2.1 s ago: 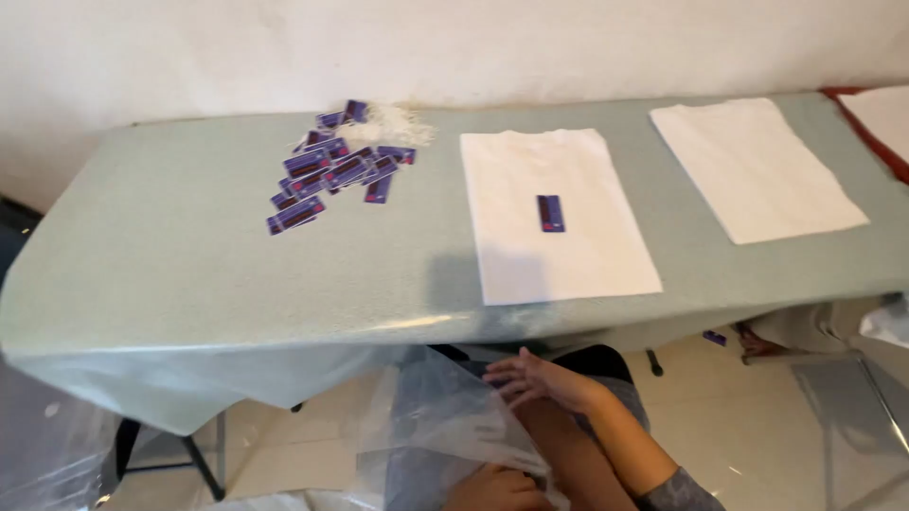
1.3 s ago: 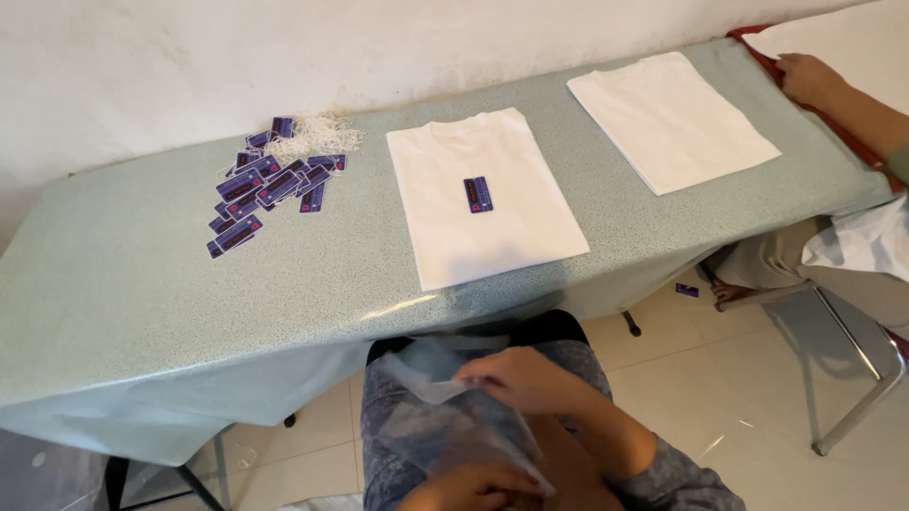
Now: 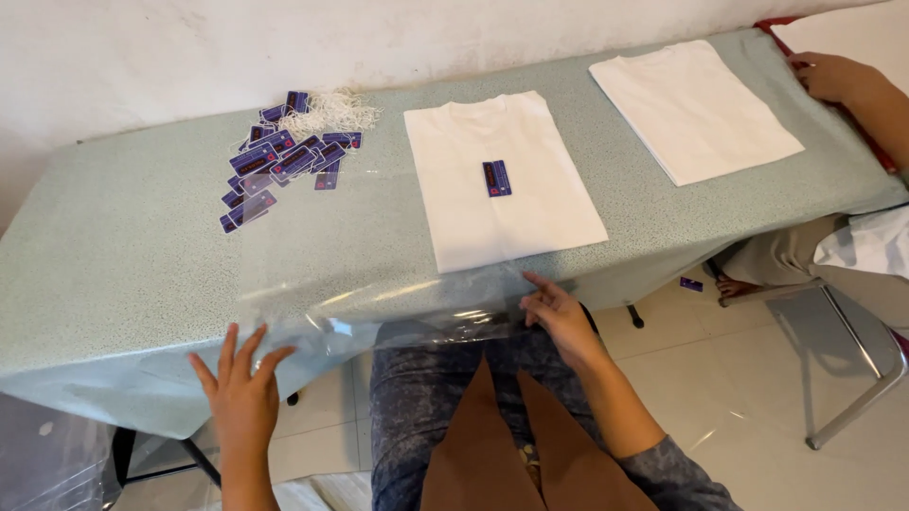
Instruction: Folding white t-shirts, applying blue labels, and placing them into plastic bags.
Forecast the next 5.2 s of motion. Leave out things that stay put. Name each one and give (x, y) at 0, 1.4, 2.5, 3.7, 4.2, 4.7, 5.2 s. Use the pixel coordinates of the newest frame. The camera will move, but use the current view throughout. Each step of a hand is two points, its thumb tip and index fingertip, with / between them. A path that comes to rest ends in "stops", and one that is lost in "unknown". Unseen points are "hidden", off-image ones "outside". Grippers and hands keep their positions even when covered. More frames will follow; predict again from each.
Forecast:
clear plastic bag: (376, 263) (389, 205) (359, 173) (382, 192) (381, 203) stops
folded white t-shirt with blue label: (500, 179) (500, 179) (555, 188) (619, 173) (592, 267) (549, 256) (550, 258)
left hand: (258, 372)/(288, 349) (409, 309)/(417, 282) (385, 226)/(392, 208) (445, 242)/(447, 225) (464, 242)/(462, 235) (459, 253)/(452, 233) (464, 266)/(448, 227)
right hand: (524, 300)/(524, 274) (541, 269)/(527, 236) (543, 237)/(538, 233) (613, 144)/(613, 139) (593, 252)/(599, 241) (543, 247)/(543, 231) (542, 249)/(537, 233)

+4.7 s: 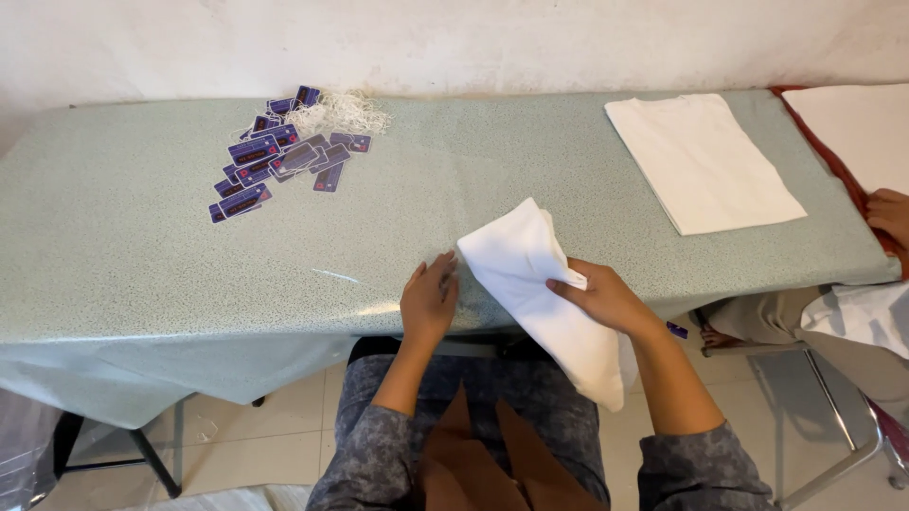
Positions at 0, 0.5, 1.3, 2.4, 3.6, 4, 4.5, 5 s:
folded white t-shirt with blue label: (547, 295) (547, 296) (530, 298) (522, 266) (548, 219) (544, 219) stops
left hand: (455, 278)/(451, 256) (458, 293)/(447, 251) (424, 275)/(430, 250) (441, 282)/(441, 251) (457, 291)/(451, 263) (448, 284)/(451, 261) (447, 282)/(443, 255) (451, 284)/(442, 260)
right hand: (543, 286)/(544, 268) (541, 287)/(537, 269) (509, 279)/(499, 274) (509, 215)/(510, 217) (606, 215)/(638, 196) (578, 217)/(599, 209) (524, 226)/(534, 209) (497, 223)/(507, 212)

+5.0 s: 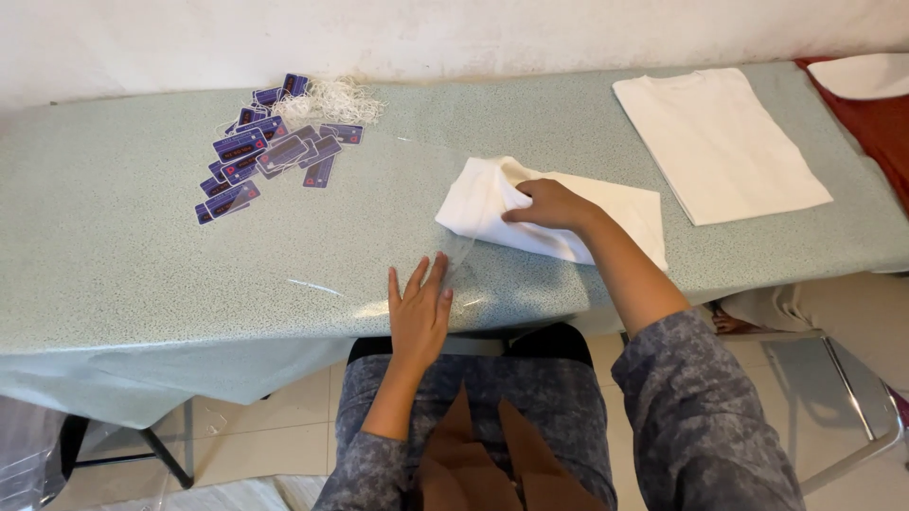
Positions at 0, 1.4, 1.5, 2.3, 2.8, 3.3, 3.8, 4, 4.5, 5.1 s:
folded white t-shirt with blue label: (548, 216) (522, 245) (522, 244) (514, 250) (515, 245) (516, 241) (507, 236) (507, 237) (513, 238) (516, 244)
left hand: (453, 286)/(444, 258) (451, 303)/(450, 307) (451, 300)/(450, 304) (453, 307)/(455, 308) (462, 308)/(463, 310) (458, 311)/(462, 285) (467, 309)/(471, 282) (468, 313)/(471, 286) (463, 311)/(465, 283) (457, 309)/(460, 283)
right hand: (502, 217)/(512, 204) (509, 196)/(512, 176) (509, 180)/(525, 154) (465, 190)/(462, 197) (461, 181)/(468, 171) (482, 237)/(479, 190) (451, 263)/(440, 218) (466, 261)/(454, 219) (551, 293)/(555, 280) (481, 273)/(477, 261)

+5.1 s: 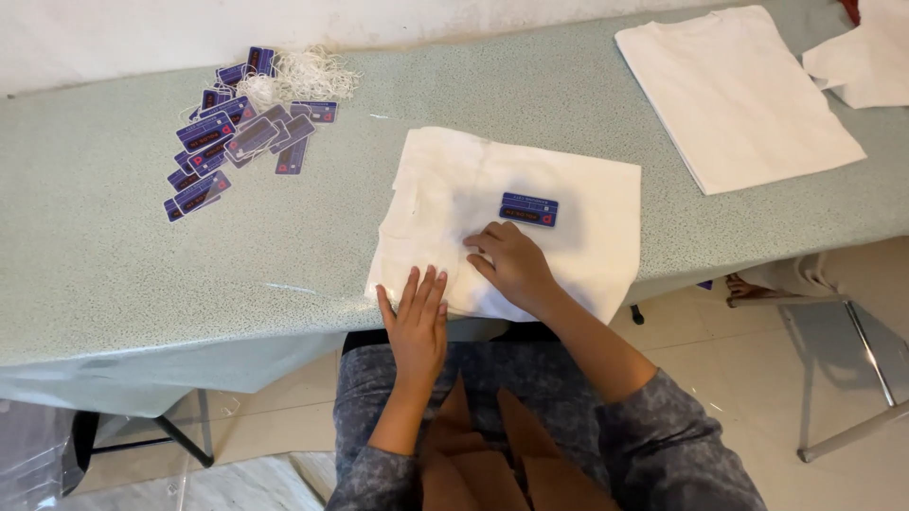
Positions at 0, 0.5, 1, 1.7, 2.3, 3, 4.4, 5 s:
clear plastic bag: (351, 209) (347, 210) (352, 214) (356, 209) (356, 209) (361, 214) (334, 205) (327, 199)
folded white t-shirt with blue label: (506, 227) (502, 228) (505, 235) (509, 233) (509, 232) (506, 231) (471, 226) (414, 218)
left hand: (445, 300)/(446, 272) (434, 301)/(433, 269) (428, 298)/(431, 268) (427, 297)/(433, 267) (428, 296)/(434, 268) (430, 297)/(436, 268) (457, 297)/(460, 269) (461, 293)/(464, 266)
right hand: (471, 257)/(467, 244) (581, 269)/(587, 262) (652, 347)/(654, 348) (638, 347)/(642, 351) (620, 344)/(626, 360) (502, 246)/(495, 220) (436, 243)/(419, 195) (370, 225)/(364, 176)

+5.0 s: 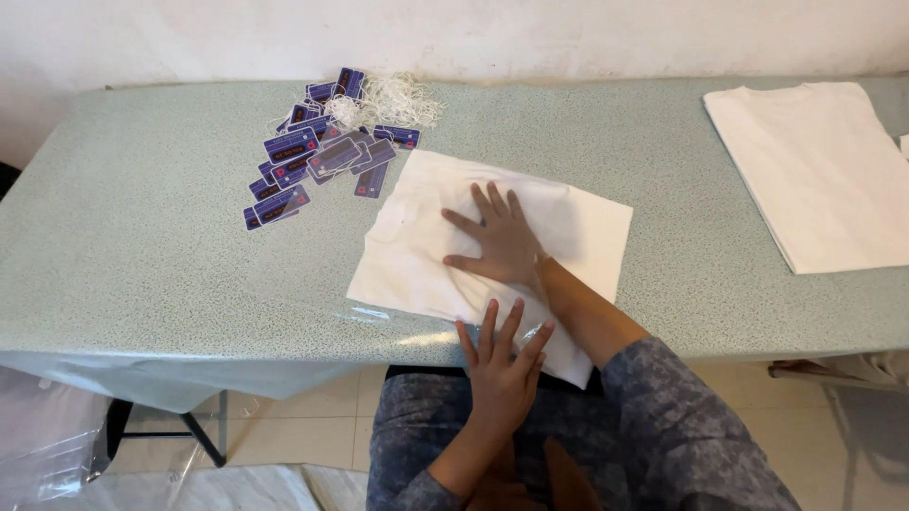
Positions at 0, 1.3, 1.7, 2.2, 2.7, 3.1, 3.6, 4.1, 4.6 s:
clear plastic bag: (419, 234) (405, 242) (417, 245) (434, 298) (711, 87) (585, 233) (577, 234) (570, 253) (568, 252)
folded white t-shirt with blue label: (490, 258) (407, 238) (414, 242) (433, 294) (711, 87) (585, 233) (577, 234) (570, 253) (568, 252)
left hand: (544, 348)/(552, 322) (350, 266)/(318, 232) (355, 280)/(324, 248) (358, 339)/(318, 297) (372, 375)/(362, 344) (429, 384)/(429, 350) (532, 377)/(538, 342) (502, 380)/(500, 354) (500, 384)/(506, 343)
right hand: (445, 260)/(444, 210) (456, 281)/(452, 229) (487, 314)/(482, 260) (532, 241)/(532, 224) (732, 20)/outside (500, 392)/(469, 341) (658, 369)/(666, 321) (641, 386)/(645, 359) (642, 371)/(640, 356)

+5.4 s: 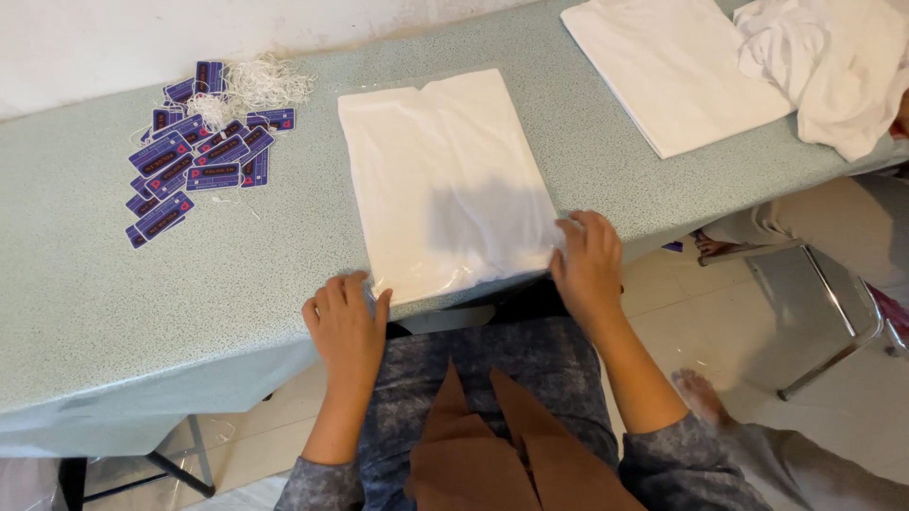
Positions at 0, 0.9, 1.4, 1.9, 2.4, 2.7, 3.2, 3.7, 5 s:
clear plastic bag: (445, 187) (450, 189) (464, 193) (176, 413) outside outside outside (51, 212) (51, 212)
folded white t-shirt with blue label: (445, 187) (450, 189) (464, 193) (176, 413) outside outside outside (51, 212) (51, 212)
plain folded white t-shirt: (673, 71) (673, 71) (673, 71) (673, 71) (673, 71) (673, 71) (673, 71) (673, 71) (496, 180)
left hand: (387, 293)/(361, 280) (495, 284)/(527, 241) (380, 194)/(379, 171) (106, 502)/(137, 437) outside outside (72, 286)/(19, 300) (327, 278)/(297, 243) (386, 248)/(368, 227)
right hand: (559, 250)/(562, 224) (561, 306)/(594, 266) (530, 299)/(486, 276) (351, 258)/(354, 209) (50, 179)/(92, 108) (144, 255)/(138, 182) (307, 300)/(290, 230) (624, 157)/(640, 127) (473, 211)/(485, 176)

